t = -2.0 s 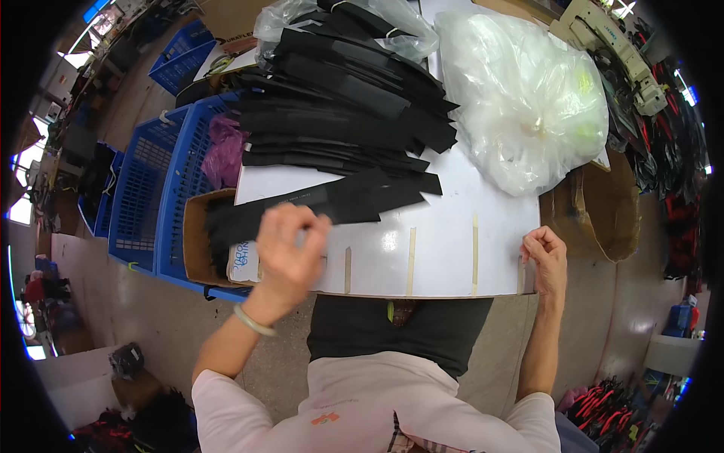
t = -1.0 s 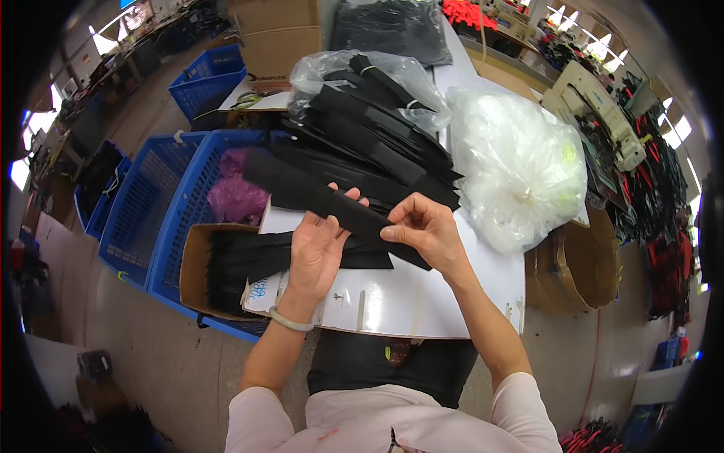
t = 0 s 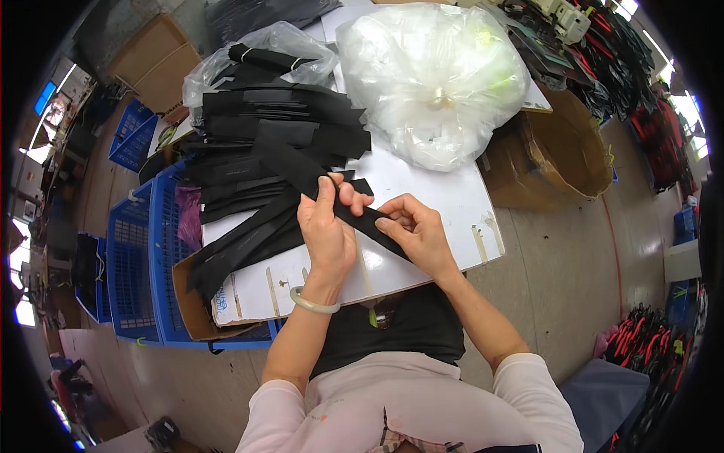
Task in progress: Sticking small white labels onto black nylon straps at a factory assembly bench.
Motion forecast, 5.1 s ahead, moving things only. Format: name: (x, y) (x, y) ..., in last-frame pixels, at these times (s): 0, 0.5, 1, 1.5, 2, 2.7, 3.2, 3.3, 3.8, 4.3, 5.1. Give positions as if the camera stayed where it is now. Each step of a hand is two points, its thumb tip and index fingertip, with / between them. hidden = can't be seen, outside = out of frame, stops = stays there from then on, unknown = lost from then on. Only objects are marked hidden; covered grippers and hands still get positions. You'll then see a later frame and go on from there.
black nylon strap: (337, 202) (359, 202) (339, 205) (333, 217) (336, 223) (357, 198) (331, 201) (289, 200) (282, 224) (295, 230) (310, 223)
small white label: hidden hidden hidden hidden (448, 129) (384, 198) (366, 176) (369, 182) (348, 226) (346, 245) (350, 242)
left hand: (322, 178)/(338, 179) (338, 170)/(357, 176) (338, 168)/(342, 188) (327, 180)/(334, 209) (338, 190)/(341, 211) (402, 209)/(402, 202) (368, 194)/(373, 203) (299, 171)/(321, 184) (242, 181)/(284, 207) (249, 195)/(284, 212) (260, 187)/(292, 205)
right hand: (378, 223)/(384, 214) (375, 234)/(393, 212) (441, 137)/(442, 147) (447, 131)/(446, 138) (446, 137)/(449, 141) (406, 211)/(409, 204) (383, 204)/(393, 191) (384, 198)/(395, 187) (358, 241)/(377, 232) (359, 253)/(373, 247) (356, 256)/(362, 245)

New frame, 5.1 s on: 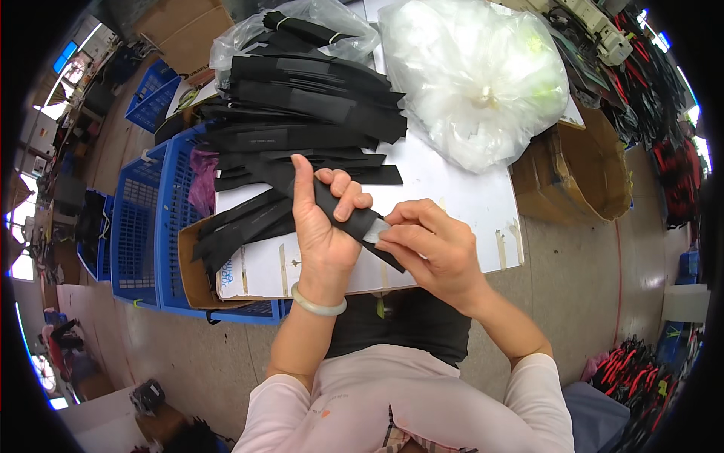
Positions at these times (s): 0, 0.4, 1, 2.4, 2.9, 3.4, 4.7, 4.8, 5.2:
black nylon strap: (336, 205) (337, 207) (337, 206) (405, 259) (409, 258) (410, 258) (404, 260) (405, 259) (416, 261)
left hand: (286, 160)/(319, 183) (288, 160)/(321, 181) (343, 198)/(390, 206) (421, 282)/(436, 258) (428, 283)/(436, 260) (428, 288)/(437, 264) (418, 283)/(435, 258) (417, 284)/(436, 258) (434, 285)/(442, 260)
right hand: (380, 246)/(389, 236) (370, 267)/(369, 235) (422, 247)/(420, 224) (455, 280)/(458, 265) (459, 278)/(460, 263) (402, 267)/(402, 252) (479, 247)/(486, 241) (480, 247)/(488, 242) (493, 241)/(496, 241)

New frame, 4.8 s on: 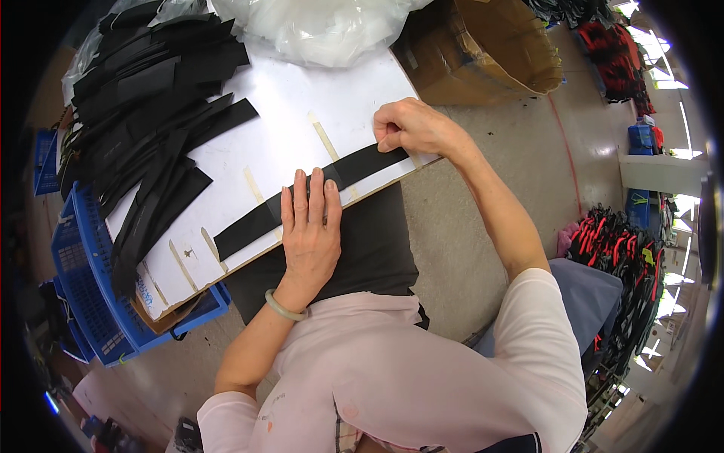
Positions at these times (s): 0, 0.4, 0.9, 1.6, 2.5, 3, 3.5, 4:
black nylon strap: (305, 194) (316, 191) (293, 220) (164, 215) (158, 194) stops
black nylon strap: hidden hidden (126, 140) (112, 147) (150, 190) (217, 143) (239, 131) (214, 149)
left hand: (324, 217)/(330, 181) (342, 212)/(339, 181) (308, 220)/(306, 197) (184, 245)/(156, 197) (140, 173)/(165, 140) (189, 109)/(222, 109) (194, 103)/(221, 103) (203, 110)/(218, 136)
right hand: (384, 150)/(392, 140) (398, 138)/(402, 136) (392, 142)/(397, 135) (151, 136)/(135, 124) (232, 177)/(247, 175) (284, 152)/(294, 145) (270, 168)/(284, 126) (327, 24)/(334, 23)

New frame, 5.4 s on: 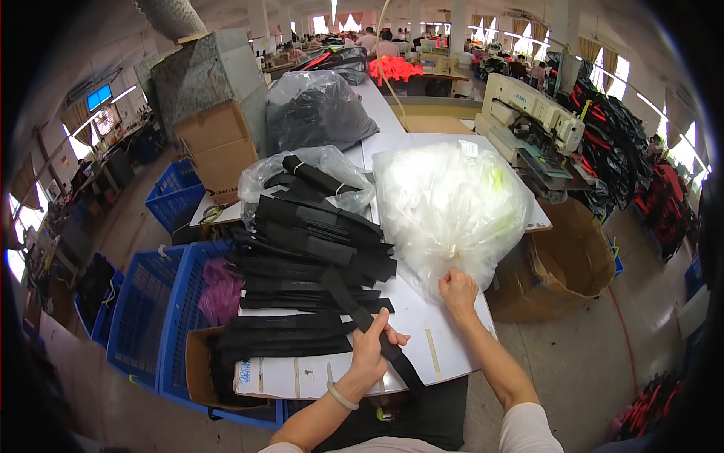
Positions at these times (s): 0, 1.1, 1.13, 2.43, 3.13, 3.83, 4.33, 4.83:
black nylon strap: (371, 326) (380, 321) (381, 322) (360, 329) (357, 328) (351, 325) (351, 328) (412, 367)
small white label: hidden (420, 318) (416, 322) (396, 351) (383, 347) hidden hidden hidden
left hand: (384, 309)/(385, 328) (405, 317)/(410, 308) (409, 321)/(414, 308) (348, 296)/(362, 312) (335, 295)/(356, 312) (330, 298)/(353, 316) (355, 324)/(387, 333) (415, 405)/(418, 383)
right hand: (442, 283)/(445, 281) (433, 308)/(428, 316) (427, 315)/(423, 323) (396, 358)/(409, 353) (393, 349)/(403, 345) (380, 344)/(390, 342) (398, 355)/(404, 347) (435, 369)/(432, 363)

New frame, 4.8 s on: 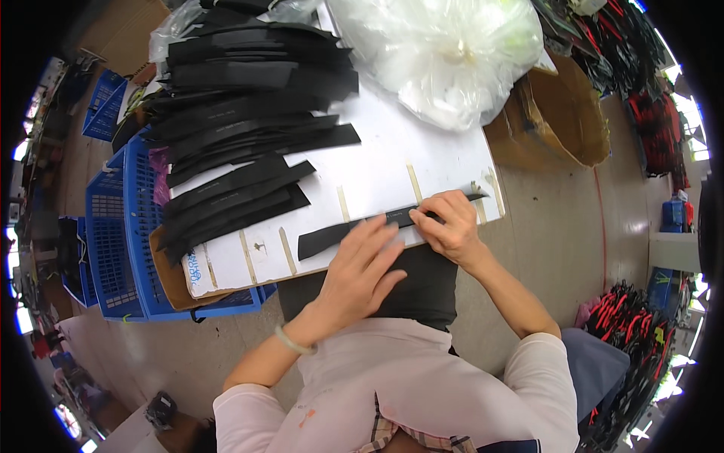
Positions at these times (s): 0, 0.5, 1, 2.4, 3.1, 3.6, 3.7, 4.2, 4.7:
black nylon strap: (390, 220) (380, 221) (377, 221) (388, 222) (398, 227) (389, 228) (392, 228) (385, 227) (233, 189)
left hand: (399, 275)/(402, 245) (391, 257)/(404, 223) (399, 256)/(413, 223) (402, 252)/(413, 226) (422, 253)/(429, 223) (418, 254)/(428, 225) (417, 256)/(428, 226) (409, 255)/(418, 229) (220, 198)/(222, 171)
right hand: (422, 222)/(418, 213) (435, 241)/(435, 218) (436, 240)/(434, 220) (351, 240)/(345, 226) (334, 241)/(336, 232) (318, 243)/(322, 236) (319, 244)/(324, 236) (313, 228)/(311, 220) (395, 146)/(393, 146)

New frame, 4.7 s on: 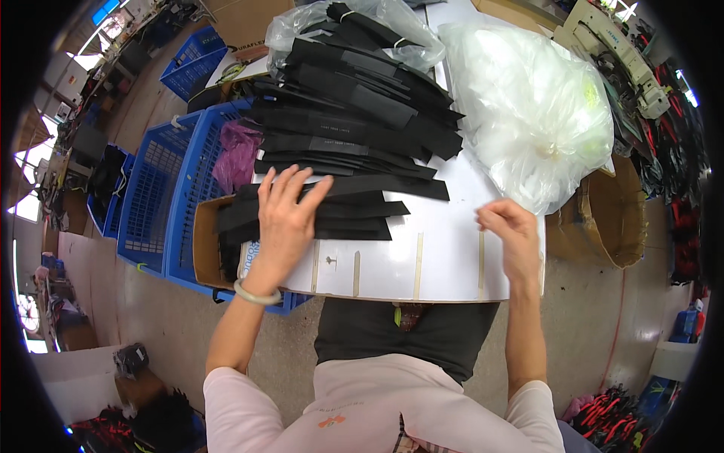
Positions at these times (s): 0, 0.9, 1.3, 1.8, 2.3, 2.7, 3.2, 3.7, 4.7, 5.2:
black nylon strap: (345, 129) (322, 120) (336, 147) (381, 190) (428, 200) (457, 201) (432, 206) (448, 201) (439, 230) (412, 225)
small white label: hidden hidden hidden hidden hidden hidden hidden (513, 210) (465, 243) (442, 270)
left hand: (313, 202)/(327, 180) (338, 154)/(338, 141) (339, 154)/(328, 150) (378, 184)/(383, 171) (422, 170)/(441, 186) (430, 158)/(452, 162) (431, 161)/(428, 198) (477, 213)/(476, 205) (472, 242)/(459, 235) (385, 169)/(407, 203)
right hand: (484, 214)/(481, 213) (389, 173)/(392, 173) (400, 165)/(407, 163) (421, 218)/(430, 221) (451, 236)/(455, 232) (459, 243)/(483, 223) (524, 170)/(529, 176) (519, 225)/(524, 225) (466, 259)/(480, 256) (449, 287)/(463, 282)

